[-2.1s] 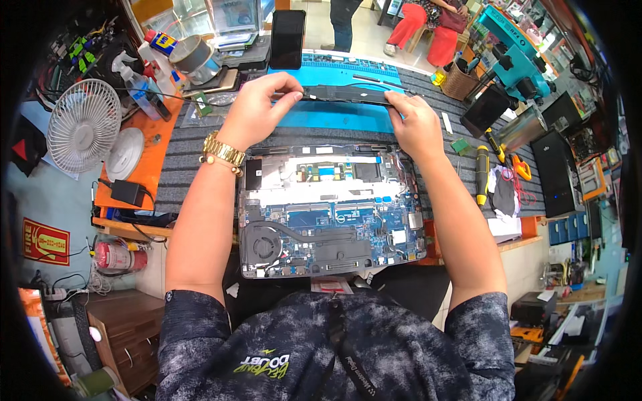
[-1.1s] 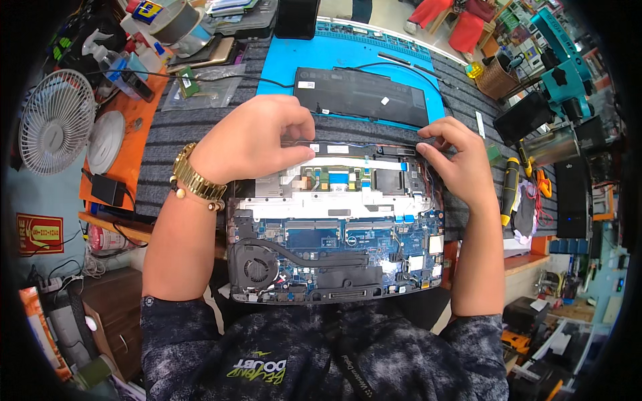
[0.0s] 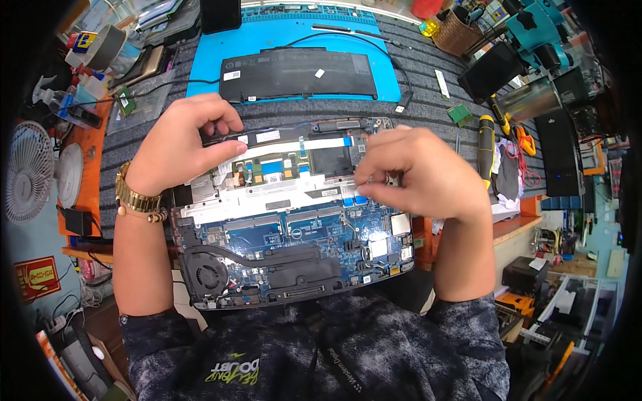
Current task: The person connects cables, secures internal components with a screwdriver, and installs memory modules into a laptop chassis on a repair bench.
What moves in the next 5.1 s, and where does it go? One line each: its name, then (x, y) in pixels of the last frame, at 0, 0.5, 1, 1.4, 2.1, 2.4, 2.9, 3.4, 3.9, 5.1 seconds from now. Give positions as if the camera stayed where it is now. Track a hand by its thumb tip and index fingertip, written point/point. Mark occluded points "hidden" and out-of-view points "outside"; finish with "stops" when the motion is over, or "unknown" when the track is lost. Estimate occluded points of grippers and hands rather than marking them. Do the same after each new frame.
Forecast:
right hand: (369, 188)/(367, 181) (358, 202)/(359, 197) (358, 198)/(363, 193) (358, 195)/(360, 193) (359, 199)/(365, 194) (355, 199)/(361, 194) (363, 200)/(356, 194) (358, 199)/(363, 194) stops

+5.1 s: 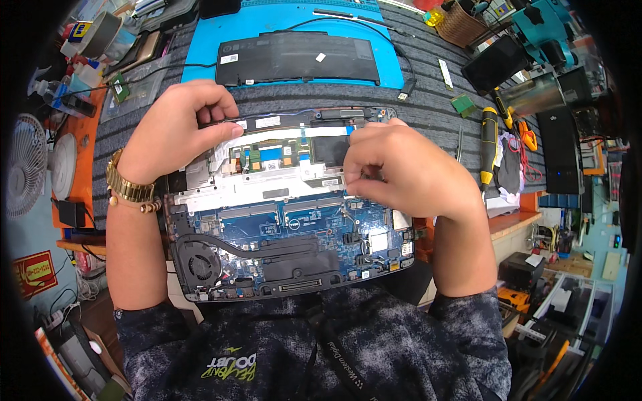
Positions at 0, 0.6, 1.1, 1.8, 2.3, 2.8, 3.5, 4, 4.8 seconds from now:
right hand: (357, 184)/(362, 181) (372, 188)/(372, 180) (373, 184)/(370, 176) (371, 185)/(369, 179) (372, 186)/(376, 179) (371, 185)/(367, 177) (370, 190)/(376, 182) (364, 190)/(370, 181) (373, 192)/(377, 186)

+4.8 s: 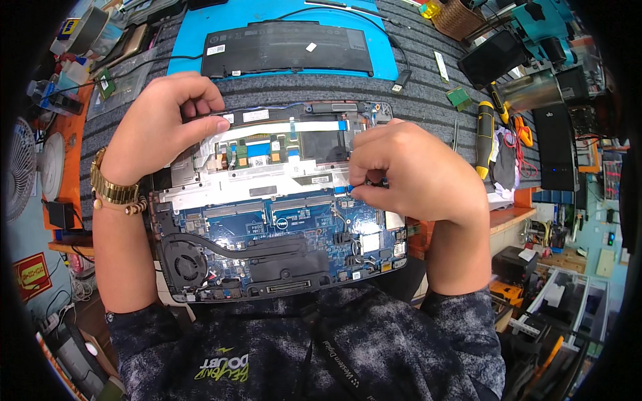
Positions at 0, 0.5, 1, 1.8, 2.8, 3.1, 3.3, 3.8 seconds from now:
open laptop chassis: (278, 199) (278, 198) (279, 195) (290, 200) (305, 197) (311, 207) (308, 213) (287, 209)
left hand: (218, 126)/(209, 113) (218, 125)/(209, 112) (215, 129)/(206, 118) (197, 173)/(180, 173) (230, 226)/(210, 200) (240, 250)/(220, 217) (250, 270)/(235, 247) (264, 299)/(274, 299)
right hand: (365, 187)/(370, 181) (358, 184)/(366, 177) (374, 131)/(396, 134) (429, 60)/(434, 55) (373, 235)/(395, 195) (371, 229)/(399, 196) (373, 220)/(403, 197) (346, 174)/(369, 149)

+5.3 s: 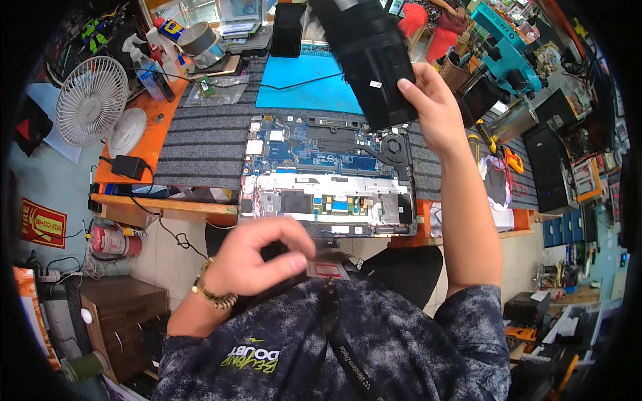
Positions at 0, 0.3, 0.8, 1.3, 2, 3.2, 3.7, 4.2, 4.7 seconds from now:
black laptop battery: (369, 55) (360, 104) (334, 163) (340, 186) (335, 194) (337, 197) stops
left hand: (303, 259)/(305, 248) (306, 161)/(311, 143) (278, 155)/(284, 156) (300, 167)/(299, 165) (299, 177)/(299, 166) (302, 187)/(304, 165) (296, 207)/(303, 170) (283, 213)/(290, 172) (266, 219)/(266, 174)
right hand: (395, 82)/(393, 74) (374, 142)/(375, 125) (432, 148)/(433, 123) (405, 183)/(407, 157) (396, 193)/(399, 170) (401, 191)/(401, 169) (398, 197)/(399, 175) (405, 205)/(407, 180) (405, 225)/(407, 188)

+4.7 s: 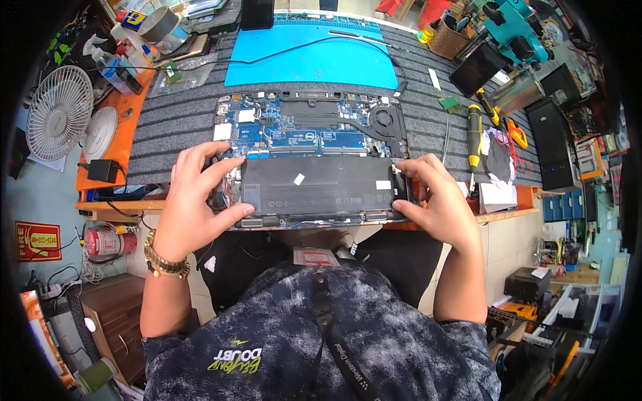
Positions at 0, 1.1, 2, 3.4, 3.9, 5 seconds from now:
thin black and silver battery cable: (359, 37) (364, 38) (349, 46) (332, 66) (322, 83) (313, 131)
left hand: (242, 210)/(237, 160) (243, 211)/(233, 167) (227, 170)/(224, 153) (300, 70)/(293, 70) (292, 93)/(292, 91) (274, 137)/(270, 134)
right hand: (400, 207)/(400, 166) (401, 56)/(402, 47) (400, 60)/(400, 50) (371, 78)/(367, 71) (367, 93)/(360, 76) (357, 129)/(353, 125)

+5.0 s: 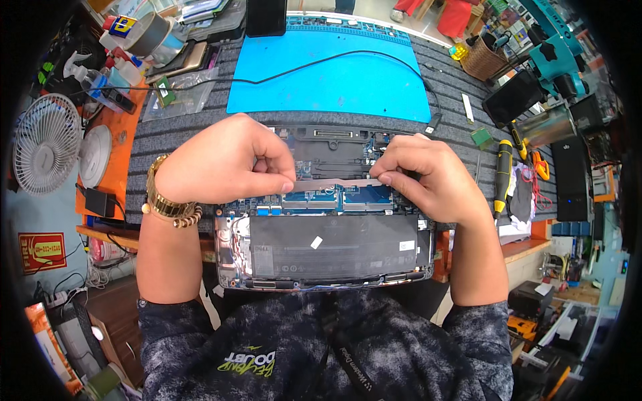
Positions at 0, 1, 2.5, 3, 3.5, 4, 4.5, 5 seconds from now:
thin black and silver battery cable: (334, 183) (331, 207) (344, 207) (343, 210) (341, 215) stops
left hand: (287, 187)/(283, 180) (284, 208)/(282, 201) (285, 209)/(285, 201) (288, 211)/(288, 206) (279, 211)/(283, 206) (277, 214)/(282, 207) (286, 213)/(290, 208) (286, 210)/(286, 208)
right hand: (384, 178)/(380, 173) (383, 206)/(378, 202) (413, 225)/(412, 218) (418, 242)/(406, 232) (430, 263)/(403, 241) stops

